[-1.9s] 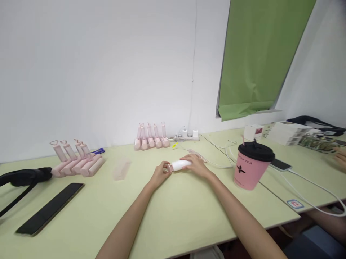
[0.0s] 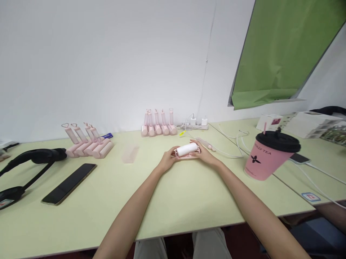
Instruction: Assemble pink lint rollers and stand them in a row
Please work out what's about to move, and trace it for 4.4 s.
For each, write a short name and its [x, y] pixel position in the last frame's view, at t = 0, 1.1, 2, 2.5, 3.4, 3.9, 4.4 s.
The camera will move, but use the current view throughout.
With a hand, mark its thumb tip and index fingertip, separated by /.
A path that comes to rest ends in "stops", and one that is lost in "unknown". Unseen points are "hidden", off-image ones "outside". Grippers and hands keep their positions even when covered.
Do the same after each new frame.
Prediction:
white adhesive roll: [187, 150] [182, 150] [189, 161] [161, 150] [165, 153] [172, 156] [169, 155]
pink roller frame: [187, 157] [186, 153] [195, 162] [168, 152] [171, 154] [177, 158] [175, 156]
heart-topped roller handle: [206, 145] [206, 145] [206, 145] [201, 143] [183, 151] [186, 153] [185, 154]
left hand: [180, 159]/[181, 148] [190, 157]/[184, 145] [196, 156]/[180, 146] [167, 144]/[163, 143] [168, 146]/[168, 149] [175, 148]/[174, 151] [173, 147]/[172, 151]
right hand: [190, 153]/[190, 141] [188, 149]/[187, 146] [197, 144]/[190, 146] [201, 150]/[200, 145] [192, 152]/[186, 151] [188, 155]/[187, 152] [189, 156]/[188, 154]

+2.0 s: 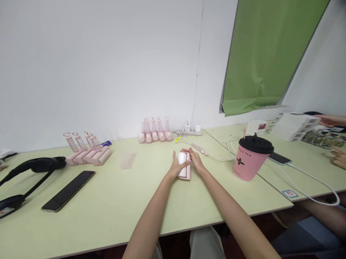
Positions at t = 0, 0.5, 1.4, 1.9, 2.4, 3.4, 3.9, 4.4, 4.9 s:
white adhesive roll: [183, 164] [157, 155] [160, 158] [166, 160] [164, 159] [165, 158] [165, 158] [167, 160] [171, 157]
pink roller frame: [188, 165] [163, 156] [166, 159] [172, 162] [170, 160] [171, 160] [171, 159] [172, 162] [176, 160]
heart-topped roller handle: [199, 149] [195, 148] [177, 155] [179, 158] [179, 159] [180, 160] [180, 159] [181, 160] [183, 160]
left hand: [188, 160]/[174, 151] [162, 150]/[159, 149] [163, 150]/[163, 153] [170, 152]/[169, 156] [168, 151]/[167, 155] [170, 151]/[168, 155] [169, 151]/[169, 154] [172, 153]/[170, 156] [169, 148]/[170, 150]
right hand: [189, 149]/[183, 150] [194, 154]/[193, 150] [185, 156]/[180, 155] [181, 158]/[181, 156] [183, 160]/[182, 158] [181, 164]/[183, 162] [182, 159]/[182, 156] [185, 159]/[182, 158] [181, 163]/[184, 159]

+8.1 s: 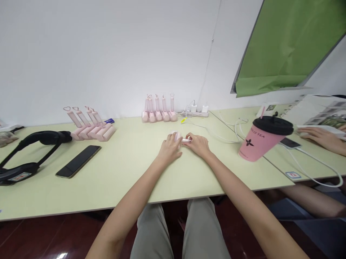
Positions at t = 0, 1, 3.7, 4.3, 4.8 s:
pink roller frame: [179, 139] [141, 115] [139, 117] stops
heart-topped roller handle: [187, 141] [136, 106] stops
translucent pink roller cover: [109, 133] [109, 133] [109, 133] [109, 132] [165, 137]
pink roller frame: [104, 130] [104, 130] [104, 130] [104, 130] [169, 133]
translucent handle sleeve: [98, 119] [98, 119] [98, 119] [98, 119] [180, 132]
left hand: [182, 148]/[182, 134] [141, 115]/[140, 114] unknown
right hand: [183, 143]/[187, 138] [181, 139]/[178, 141] unknown

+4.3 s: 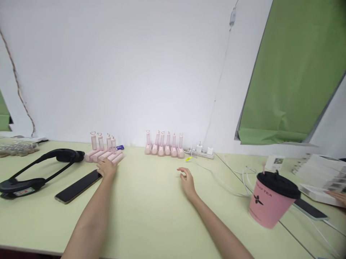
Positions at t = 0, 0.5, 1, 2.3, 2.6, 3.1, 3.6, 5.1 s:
translucent pink roller cover: [117, 159] [168, 174] [179, 175] [140, 158] [122, 167] stops
pink roller frame: [114, 156] [173, 171] [182, 174] [192, 170] [181, 176] [168, 174] [171, 177] [144, 172]
white adhesive roll: hidden hidden hidden [186, 168] [175, 174] [163, 172] [168, 169] [139, 169]
translucent handle sleeve: [114, 145] [184, 171] [195, 174] [203, 174] [193, 174] [179, 173] [181, 180] [181, 169]
pink heart handle insert: hidden hidden [204, 175] [215, 177] [205, 174] [193, 173] [190, 182] [190, 176]
left hand: [116, 163]/[106, 159] [165, 176]/[167, 172] [178, 184]/[180, 167] [142, 161]/[135, 156] [153, 157]/[147, 152] [170, 167]/[165, 164] [176, 172]/[171, 167] [147, 168]/[142, 160]
right hand: [183, 176]/[177, 172] [180, 180]/[182, 168] [189, 170]/[186, 166] [201, 167]/[195, 163] [190, 169]/[185, 165] [188, 169]/[192, 163] [187, 183]/[189, 183] [188, 176]/[186, 173]

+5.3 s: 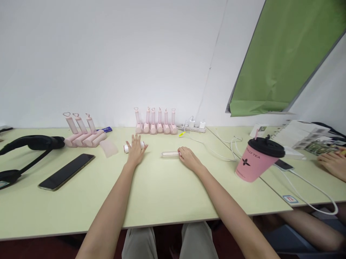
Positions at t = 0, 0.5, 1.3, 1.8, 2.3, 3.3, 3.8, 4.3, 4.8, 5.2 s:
pink roller frame: [135, 150] [135, 150] [135, 150] [140, 151] [172, 158] [149, 160] [136, 161] [97, 167] stops
white adhesive roll: [134, 147] [135, 147] [135, 147] [140, 148] [172, 154] [172, 150] [154, 142] [166, 151] stops
translucent handle sleeve: [170, 155] [171, 157] [175, 148] [180, 142] [179, 137] hidden hidden hidden hidden hidden
pink heart handle insert: [180, 155] [180, 157] [192, 149] [193, 149] stops
round pink end cap: hidden hidden hidden hidden hidden hidden hidden [156, 152] [156, 152] [145, 160]
round pink end cap: hidden hidden hidden hidden hidden hidden hidden [175, 151] [176, 151] [183, 153]
left hand: [148, 145]/[142, 135] [171, 159]/[170, 160] [172, 153]/[165, 142] [147, 150]/[146, 145] [176, 159]/[173, 145] [174, 154]/[172, 147] [158, 140]/[154, 134] [166, 158]/[162, 142] [157, 150]/[154, 141] [136, 140]/[136, 141]
right hand: [181, 154]/[178, 154] [177, 156]/[178, 157] [187, 151]/[189, 147] [188, 149]/[184, 143] [177, 148]/[172, 145] [177, 147]/[172, 145] unknown

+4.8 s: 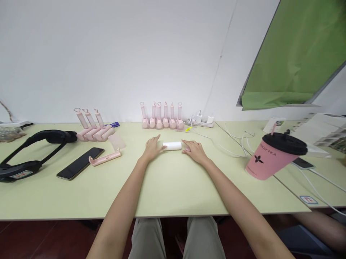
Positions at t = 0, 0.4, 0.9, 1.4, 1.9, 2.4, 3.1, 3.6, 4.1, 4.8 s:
white adhesive roll: [172, 146] [172, 146] [173, 146] [182, 143] [180, 148] [181, 146] [184, 143] [182, 143] stops
round pink end cap: [162, 147] [152, 154] [152, 154] [152, 154] [152, 154] [159, 152] [169, 150] [173, 143] stops
round pink end cap: [183, 146] [189, 149] [189, 149] [187, 136] [185, 140] [186, 137] [192, 141] [190, 143] stops
left hand: [163, 145]/[160, 136] [142, 135]/[142, 136] [173, 151]/[175, 143] [181, 150]/[177, 135] [182, 152]/[181, 138] [173, 147]/[169, 132] [169, 153]/[168, 147] [175, 146]/[174, 140] [177, 148]/[172, 140] [175, 148]/[170, 141]
right hand: [184, 149]/[182, 140] [190, 141]/[189, 138] [188, 149]/[187, 141] [187, 137]/[190, 128] [183, 141]/[181, 138] [184, 142]/[185, 135] [191, 139]/[191, 140] [188, 141]/[189, 142] stops

